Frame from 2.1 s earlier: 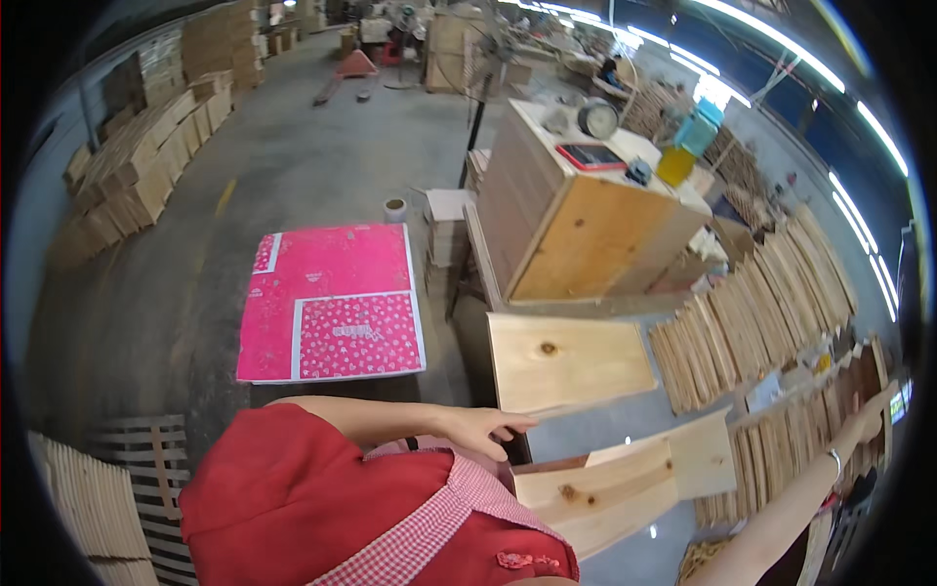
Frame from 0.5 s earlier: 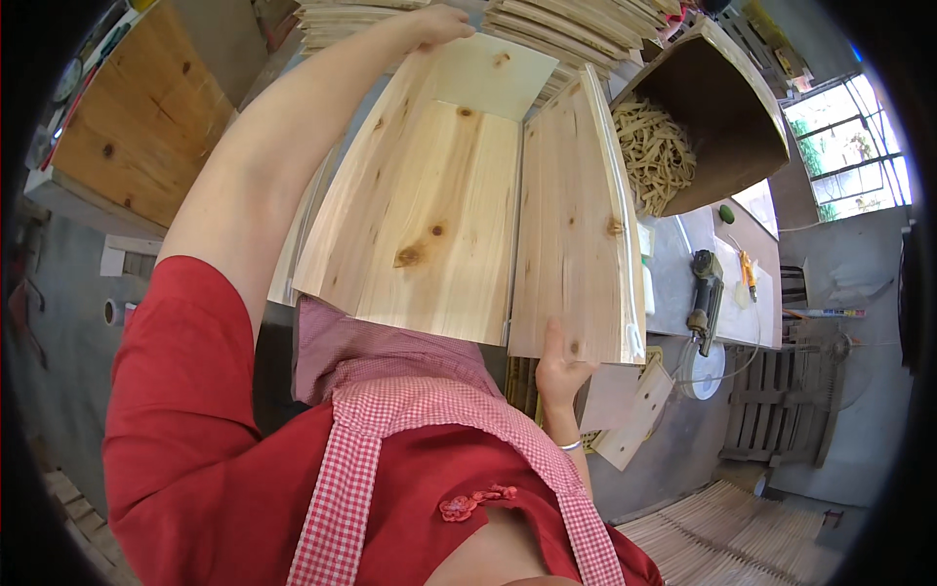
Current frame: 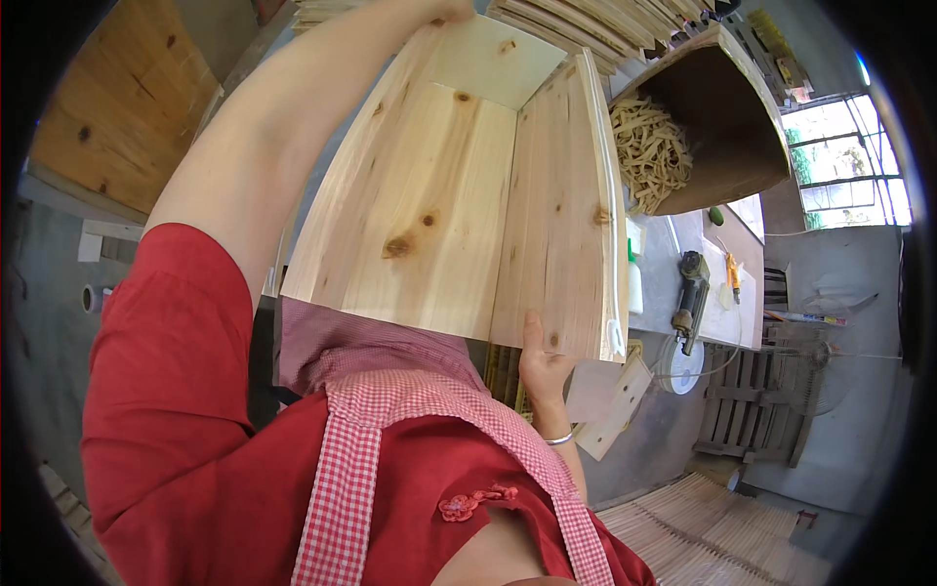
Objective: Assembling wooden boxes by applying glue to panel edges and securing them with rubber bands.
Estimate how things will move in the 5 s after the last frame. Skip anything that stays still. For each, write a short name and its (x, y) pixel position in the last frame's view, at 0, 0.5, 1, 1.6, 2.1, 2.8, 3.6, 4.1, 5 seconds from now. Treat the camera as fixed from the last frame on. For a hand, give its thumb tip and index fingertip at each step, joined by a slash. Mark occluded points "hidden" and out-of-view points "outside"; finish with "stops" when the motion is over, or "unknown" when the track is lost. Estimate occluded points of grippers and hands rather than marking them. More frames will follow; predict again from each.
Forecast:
wooden box assembly: (432, 198) (446, 199) (444, 194) (433, 292) (433, 292) (433, 292) (441, 248) (461, 243) (469, 221)
cross-braced wooden side panel: (564, 220) (557, 217) (565, 217) (560, 218) (560, 218) (560, 218) (514, 336) (522, 339) (535, 343)
framed wooden panel with knot: (286, 249) (286, 249) (286, 249) (190, 224) (27, 287) (526, 178) (467, 181) (505, 224) (492, 182)
left hand: (448, 20)/(442, 23) (461, 19)/(456, 25) outside (210, 232)/(215, 214) (265, 242)/(250, 142) unknown
right hand: (534, 316)/(551, 299) (525, 320)/(540, 302) (530, 336)/(548, 312) (690, 319)/(717, 279) (486, 533)/(418, 566) (614, 330)/(614, 279) (561, 286)/(552, 240) (528, 278)/(532, 249) (570, 342)/(609, 299)

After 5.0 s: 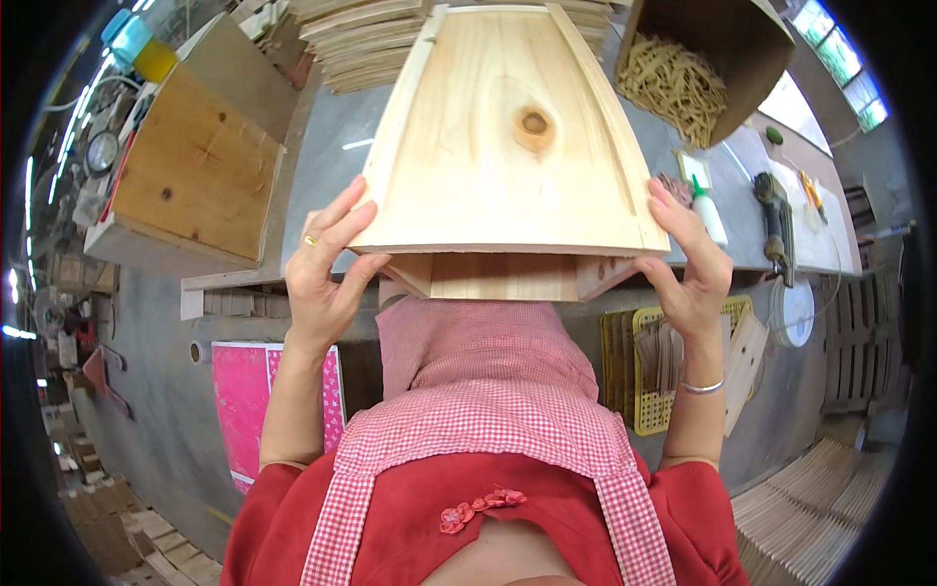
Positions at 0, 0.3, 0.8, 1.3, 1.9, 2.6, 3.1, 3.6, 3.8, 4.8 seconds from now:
wooden box assembly: (505, 176) (500, 160) (509, 142) (508, 142) (504, 143) (484, 179) (484, 179) (484, 179) (486, 131) (439, 131)
framed wooden panel with knot: (505, 132) (502, 130) (511, 135) (509, 140) (503, 128) (480, 138) (480, 138) (480, 138) (481, 109) (435, 119)
tan rubber band: hidden hidden hidden hidden outside (487, 190) (501, 178) (511, 158) (475, 164) (450, 146)
left hand: (380, 255)/(370, 206) (343, 147)/(348, 115) (411, 103)/(402, 78) (415, 110)/(400, 84) (415, 100)/(384, 56) (331, 267)/(285, 262) (384, 308)/(386, 284) (384, 269)/(397, 246) (580, 248)/(632, 208) (397, 279)/(370, 212)
right hand: (633, 260)/(653, 202) (670, 164)/(664, 117) (621, 101)/(611, 84) (651, 65)/(650, 67) outside/(636, 0) (717, 178)/(728, 196) (633, 275)/(635, 265) (624, 203)/(631, 187) (628, 205)/(629, 186) (482, 121)/(480, 100)

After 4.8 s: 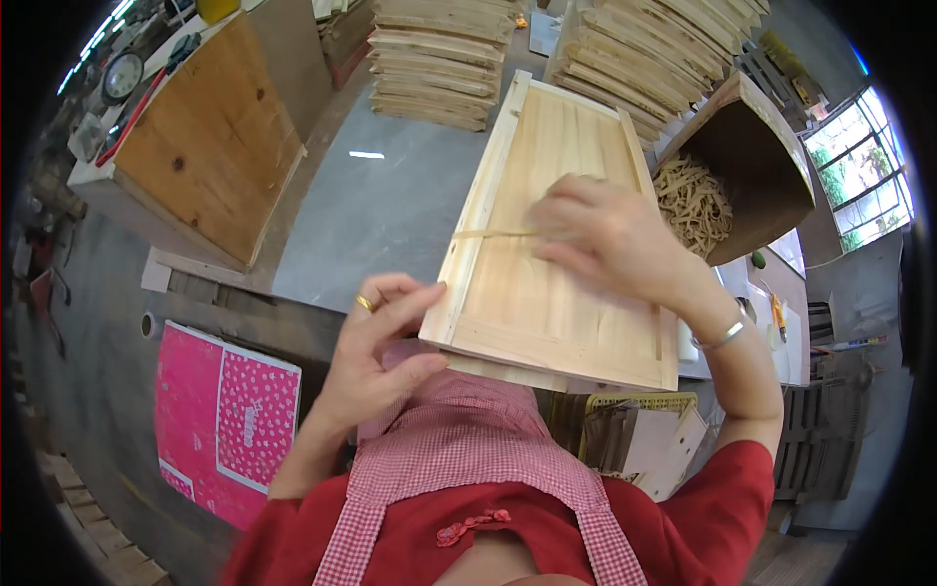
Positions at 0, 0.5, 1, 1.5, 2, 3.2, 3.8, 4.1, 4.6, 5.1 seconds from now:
wooden box assembly: (556, 256) (570, 244) (552, 253) (542, 239) (534, 250) (571, 250) stops
cross-braced wooden side panel: hidden hidden hidden hidden (602, 258) hidden hidden (610, 371) stops
framed wooden panel with knot: (556, 242) (577, 238) (561, 248) (545, 239) (537, 194) (566, 214) stops
tan rubber band: (512, 233) (576, 197) stops
tan rubber band: hidden hidden hidden hidden (673, 188) (360, 299) (532, 465) (528, 347) (531, 257) (504, 311)
left hand: (446, 361)/(439, 290) (415, 344)/(418, 293) (384, 348)/(382, 291) (361, 307)/(361, 262) (377, 285)/(380, 232) (316, 292)/(346, 259) (434, 539)/(417, 513) (372, 365)/(358, 352) (374, 351)/(399, 333) (403, 173)/(406, 173)
right hand: (564, 232)/(567, 210) (644, 128)/(648, 132) (653, 228)/(656, 219) (661, 242)/(660, 239) (689, 179)/(687, 168) (459, 358)/(482, 319) (630, 443)/(652, 416) (711, 377)/(709, 390) (597, 375)/(601, 373) (689, 245)/(676, 241)

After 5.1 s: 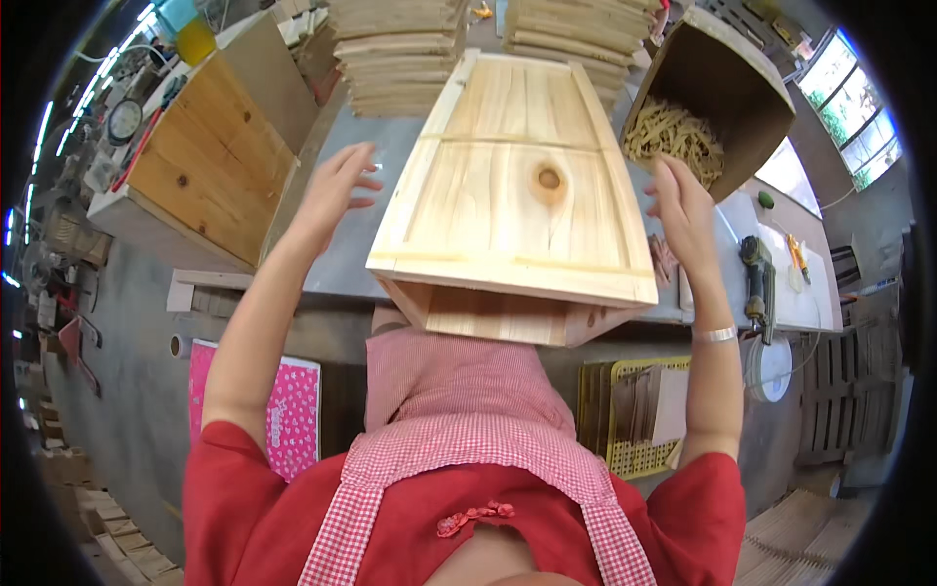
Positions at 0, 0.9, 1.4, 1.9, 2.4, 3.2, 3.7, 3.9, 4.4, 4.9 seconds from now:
wooden box assembly: (512, 198) (514, 173) (530, 116) (500, 127) (502, 134) (558, 139) (574, 140) (619, 137) (509, 126) (506, 117)
cross-braced wooden side panel: (600, 319) hidden hidden hidden hidden hidden (655, 145) hidden hidden hidden
framed wooden panel with knot: (515, 176) (513, 173) (529, 145) (499, 172) (498, 135) (541, 161) (557, 154) (611, 143) (511, 163) (513, 149)
tan rubber band: (520, 144) (520, 144) (520, 144) (520, 144) (520, 144) (520, 144) (477, 228) (543, 209) (503, 211) (503, 211)
left hand: (369, 156)/(378, 159) (455, 72)/(432, 91) (444, 172)/(410, 149) (449, 172)/(411, 147) (414, 162)/(382, 150) (437, 18)/outside (692, 41)/(685, 22) (709, 28)/(736, 46) outside (321, 140)/(333, 137)
right hand: (657, 170)/(647, 172) (613, 89)/(623, 107) (601, 183)/(619, 150) outside (759, 44)/(743, 26) (602, 165)/(591, 180) (562, 162)/(554, 174) (633, 110)/(618, 130) outside (692, 4)/(685, 3)

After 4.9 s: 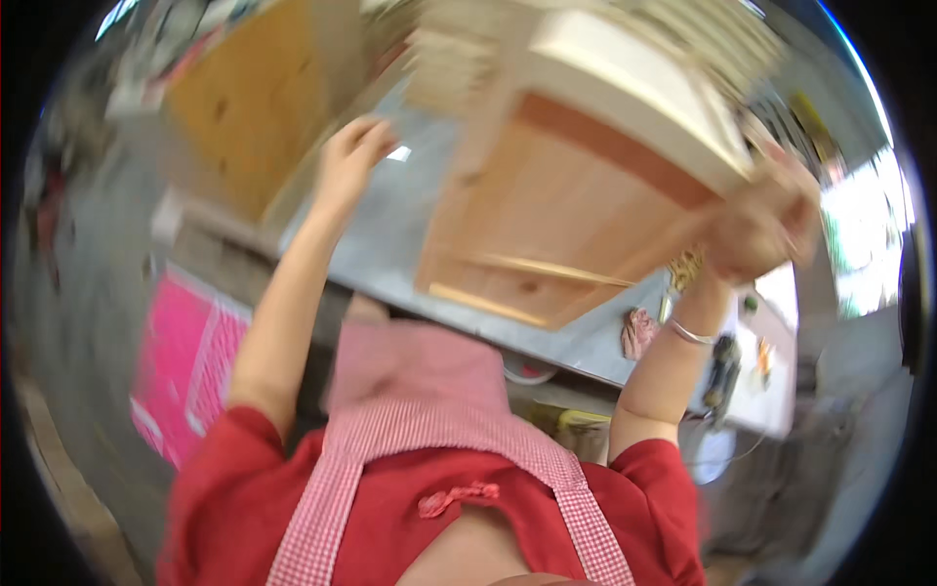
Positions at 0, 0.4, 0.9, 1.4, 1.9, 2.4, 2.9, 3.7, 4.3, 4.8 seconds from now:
wooden box assembly: (571, 183) (561, 190) (562, 202) (551, 190) (571, 153) (595, 138) (586, 149) (574, 156) (538, 141) (480, 186)
framed wooden panel with knot: (564, 212) (591, 244) (571, 223) (545, 228) (551, 217) (558, 246) (563, 270) (552, 261) hidden hidden
tan rubber band: (549, 270) (545, 276) (522, 257) stops
left hand: (383, 127)/(392, 128) (470, 153)/(469, 179) (415, 142)/(409, 169) (412, 110)/(408, 137) (509, 45)/(536, 12) (507, 127)/(522, 75) (516, 13)/(523, 8) outside/(543, 25) outside/(515, 9) outside/(482, 8)
right hand: (777, 166)/(773, 163) (806, 181)/(793, 189) (793, 159)/(780, 175) (767, 154)/(759, 161) (783, 183)/(768, 173) (780, 240)/(763, 236) (769, 217)/(748, 220) (686, 79)/(681, 101) (677, 61)/(667, 80) (665, 223)/(662, 227)

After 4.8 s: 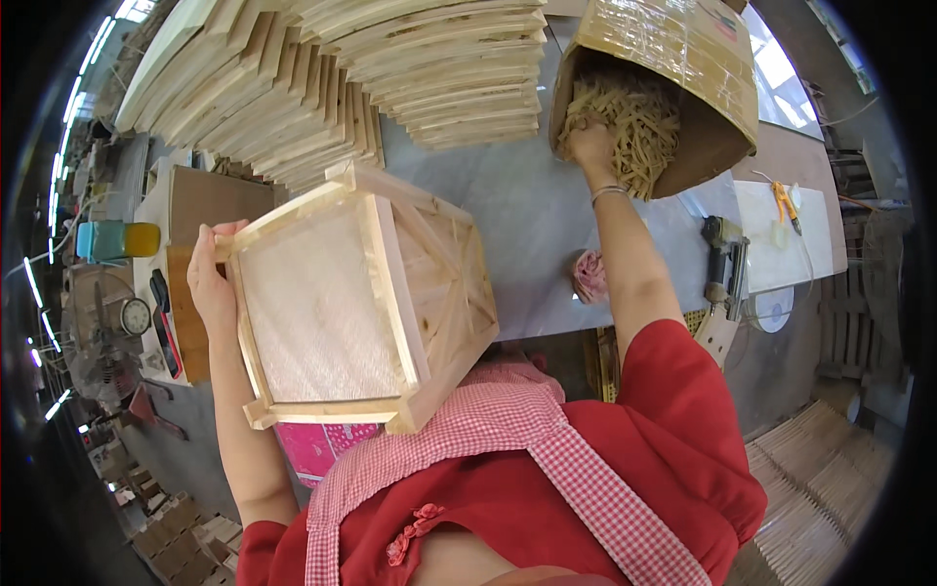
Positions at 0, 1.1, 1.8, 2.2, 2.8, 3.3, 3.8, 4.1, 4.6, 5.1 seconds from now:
wooden box assembly: (359, 300) (301, 348) (301, 348) (301, 348) (301, 348) (301, 348) (315, 303) (301, 302) (307, 310) (311, 347)
framed wooden panel with knot: hidden (365, 391) (365, 391) (365, 391) (365, 391) (365, 391) (367, 383) (370, 370) (374, 380) hidden
tan rubber band: (583, 129) (308, 277) (282, 175) (352, 316) (373, 355) (366, 346) stops
left hand: (204, 228)/(236, 226) (284, 299)/(214, 247) (211, 264)/(204, 276) (277, 405)/(261, 380) (292, 398)/(267, 394) (241, 329)/(254, 286) (245, 301)/(243, 261) (245, 325)/(238, 288) (194, 220)/(242, 208) (225, 290)/(262, 255)
right hand: (581, 122)/(584, 123) (292, 332)/(269, 318) (409, 155)/(482, 148) (468, 394)/(511, 303) (452, 370)/(486, 379) (462, 257)/(460, 209) (389, 223)/(390, 169) (364, 199)/(354, 171) (407, 343)/(411, 338) (411, 274)/(422, 226)

